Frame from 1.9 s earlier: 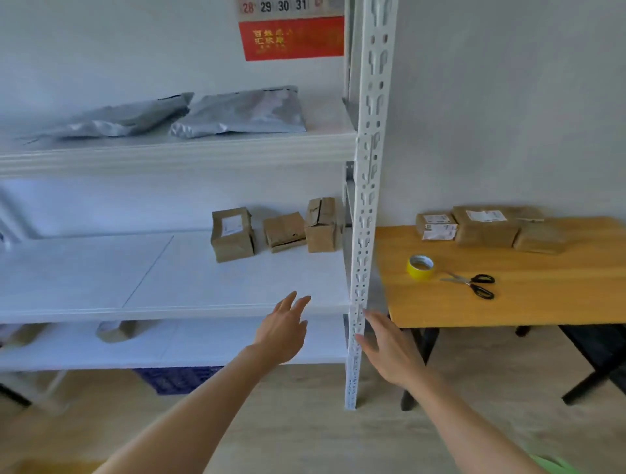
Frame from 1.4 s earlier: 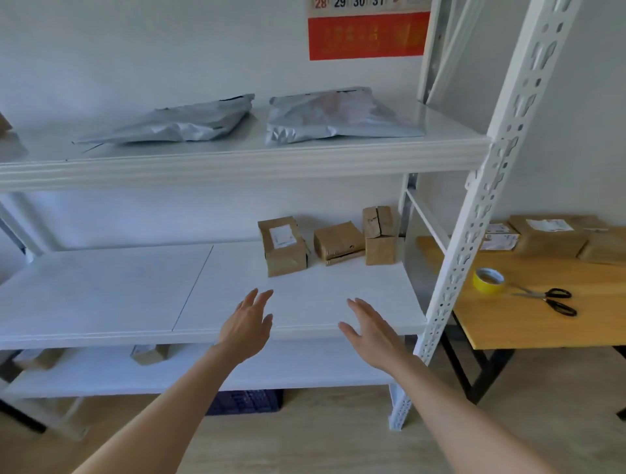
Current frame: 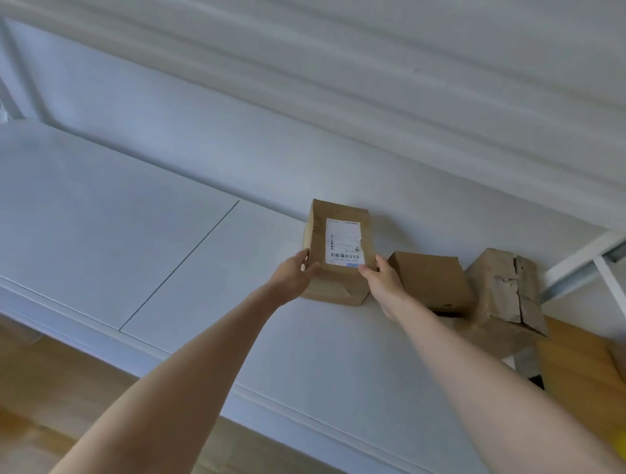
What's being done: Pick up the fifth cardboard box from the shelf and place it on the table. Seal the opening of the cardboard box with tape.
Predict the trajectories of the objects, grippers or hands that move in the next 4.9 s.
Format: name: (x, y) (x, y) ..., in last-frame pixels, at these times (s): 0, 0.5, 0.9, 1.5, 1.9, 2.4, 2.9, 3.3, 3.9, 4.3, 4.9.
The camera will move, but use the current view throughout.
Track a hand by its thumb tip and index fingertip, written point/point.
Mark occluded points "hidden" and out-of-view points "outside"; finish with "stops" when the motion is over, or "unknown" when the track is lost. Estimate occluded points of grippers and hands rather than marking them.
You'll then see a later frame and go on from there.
brown cardboard box with white label and torn seam: (338, 252) (318, 295) outside outside outside outside outside outside outside outside outside
left hand: (316, 264)/(313, 255) (279, 310)/(292, 295) outside outside outside outside outside outside outside outside outside
right hand: (363, 268)/(371, 257) (345, 313)/(370, 294) outside unknown

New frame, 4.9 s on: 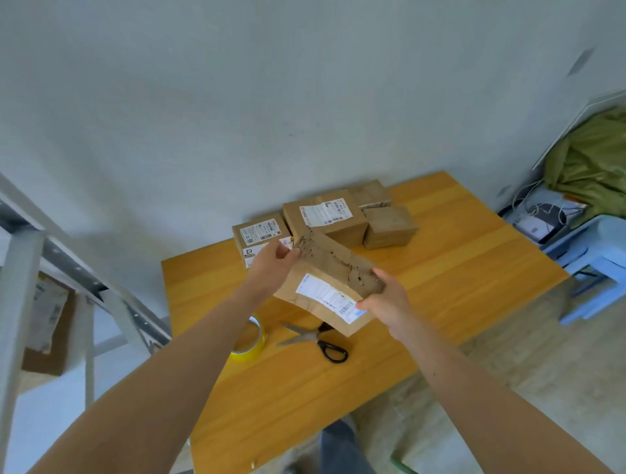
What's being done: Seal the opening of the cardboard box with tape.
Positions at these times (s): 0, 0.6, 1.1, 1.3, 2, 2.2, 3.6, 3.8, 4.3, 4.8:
brown cardboard box with white label and torn seam: (329, 282) (323, 265) stops
yellow tape roll: (247, 338) (247, 338) (247, 338) (247, 338) (247, 338) (243, 337) (251, 308) (258, 298) (265, 265) (249, 267)
left hand: (299, 249)/(291, 257) (285, 276)/(278, 253) (313, 271)/(299, 253) (313, 270)/(299, 253) (257, 338)/(253, 325) (250, 357)/(252, 343) (245, 299)/(243, 305) (276, 312)/(247, 295) (243, 283)/(243, 246) (228, 278)/(228, 241)
right hand: (355, 307)/(371, 268) (337, 258)/(340, 235) (345, 253)/(333, 238) (341, 253)/(332, 238) (289, 302)/(283, 294) (282, 336)/(273, 322) (262, 283)/(263, 279) (275, 275)/(273, 275) (291, 256)/(289, 258) (312, 241)/(315, 241)

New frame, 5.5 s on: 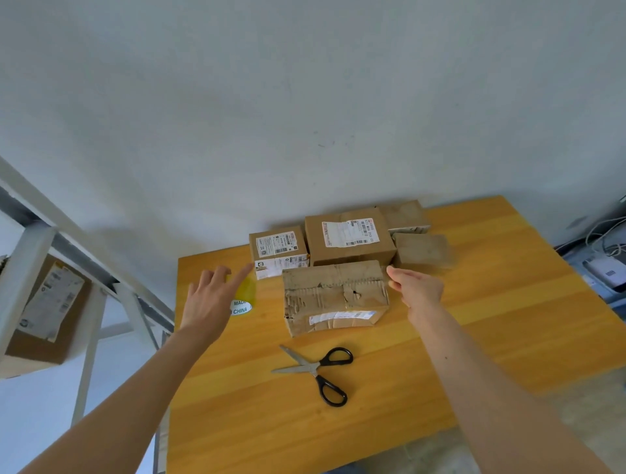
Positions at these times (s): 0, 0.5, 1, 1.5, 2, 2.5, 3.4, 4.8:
yellow tape roll: (241, 292) (252, 295) (255, 304) (257, 303) (259, 306) (259, 309) (259, 312) (261, 314)
left hand: (218, 310)/(246, 264) (220, 314)/(264, 271) (231, 315)/(280, 273) (238, 318)/(285, 277) (242, 315)/(287, 277) (251, 306)/(284, 275) (251, 310)/(284, 274) (244, 318)/(285, 283)
right hand: (384, 270)/(389, 271) (389, 271)/(392, 272) (387, 276)/(389, 277) (378, 281)/(373, 280) (388, 277)/(381, 276) (360, 288)/(366, 270) (321, 304)/(322, 278) (297, 319)/(290, 277)

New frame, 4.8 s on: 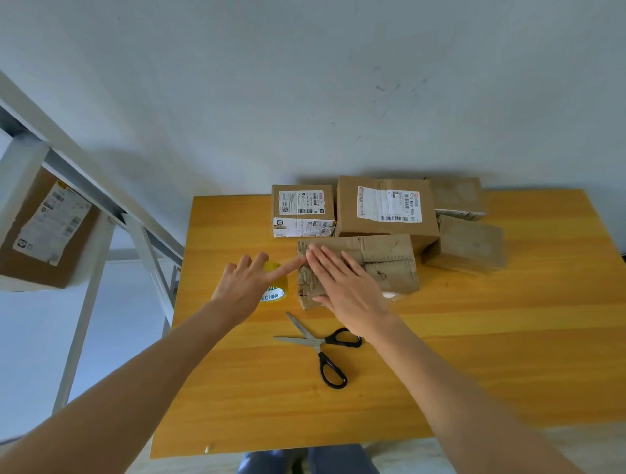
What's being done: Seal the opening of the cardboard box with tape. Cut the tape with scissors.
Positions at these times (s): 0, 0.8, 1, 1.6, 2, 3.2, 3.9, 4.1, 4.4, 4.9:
yellow tape roll: (271, 281) (262, 274) (254, 280) (248, 288) (245, 288) (250, 287) (232, 291) (227, 299) (222, 313) (239, 319)
black-handled scissors: (322, 345) (322, 345) (322, 345) (322, 345) (319, 346) (293, 315) (294, 326) (290, 331) (285, 332) (283, 335)
left hand: (253, 279)/(303, 254) (276, 272)/(275, 250) (272, 283)/(267, 263) (274, 285)/(274, 272) (273, 285)/(273, 271) (277, 283)/(272, 270) (251, 291)/(246, 278) (248, 294)/(243, 282) (236, 296)/(248, 290) (259, 304)/(272, 298)
right hand: (310, 295)/(310, 248) (294, 288)/(295, 249) (296, 291)/(295, 252) (330, 369)/(336, 337) (326, 359)/(339, 333) (271, 315)/(298, 343) (284, 338)/(316, 329) (288, 344)/(313, 323) (294, 344)/(303, 322) (270, 300)/(281, 291)

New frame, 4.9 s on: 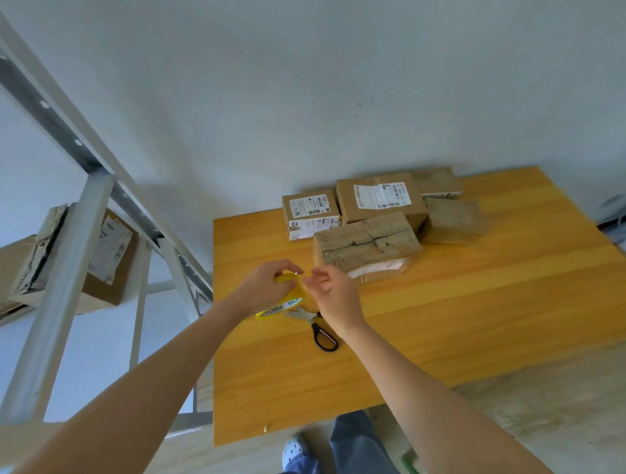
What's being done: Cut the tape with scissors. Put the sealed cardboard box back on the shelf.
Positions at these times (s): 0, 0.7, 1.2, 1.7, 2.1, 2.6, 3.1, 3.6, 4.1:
yellow tape roll: (281, 295) (318, 276) (297, 278) (298, 273) (297, 271) (301, 275) (302, 274) (302, 276) (283, 284)
left hand: (295, 279)/(305, 273) (324, 260)/(299, 266) (320, 254)/(284, 265) (320, 253)/(293, 260) (326, 253)/(299, 262) (329, 257)/(300, 262) (330, 259)/(301, 264) (311, 265)/(290, 273) (308, 268)/(304, 261)
right hand: (304, 274)/(310, 269) (371, 245)/(367, 251) (399, 235)/(393, 241) (395, 233)/(393, 242) (396, 236)/(395, 241) (401, 238)/(412, 223) (344, 271)/(356, 247) (329, 291)/(326, 258) (328, 305)/(322, 280)

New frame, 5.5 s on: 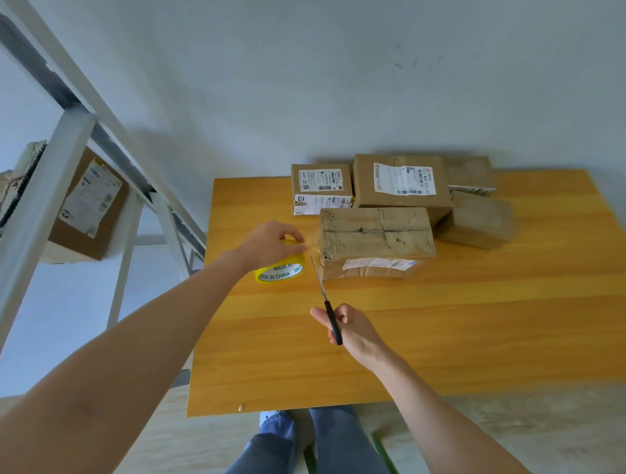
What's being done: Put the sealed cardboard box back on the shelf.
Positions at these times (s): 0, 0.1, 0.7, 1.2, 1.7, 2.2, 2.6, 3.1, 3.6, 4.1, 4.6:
yellow tape roll: (280, 262) (276, 257) (276, 254) (285, 250) (258, 229) (273, 256) (269, 255) (268, 265) (278, 265) (311, 236) (285, 231)
black-handled scissors: (327, 301) (325, 299) (316, 284) (321, 282) (318, 279) (328, 296) (318, 311) (310, 313) (314, 319) stops
left hand: (306, 244)/(303, 241) (304, 239)/(300, 237) (305, 245)/(301, 240) (307, 243)/(302, 235) (284, 234)/(289, 232) (292, 242)/(290, 239) (289, 228)/(290, 234) (283, 236)/(293, 242) (297, 234)/(307, 241) (322, 239)/(310, 230) (308, 214)/(267, 211)
right hand: (309, 306)/(329, 325) (310, 306)/(329, 324) (299, 282)/(310, 315) (306, 287)/(325, 309) (304, 282)/(329, 311) (329, 305)/(346, 302) (326, 318)/(340, 301) (323, 317)/(329, 317) (323, 252)/(339, 249) (343, 216)/(343, 219) (421, 211)/(419, 218)

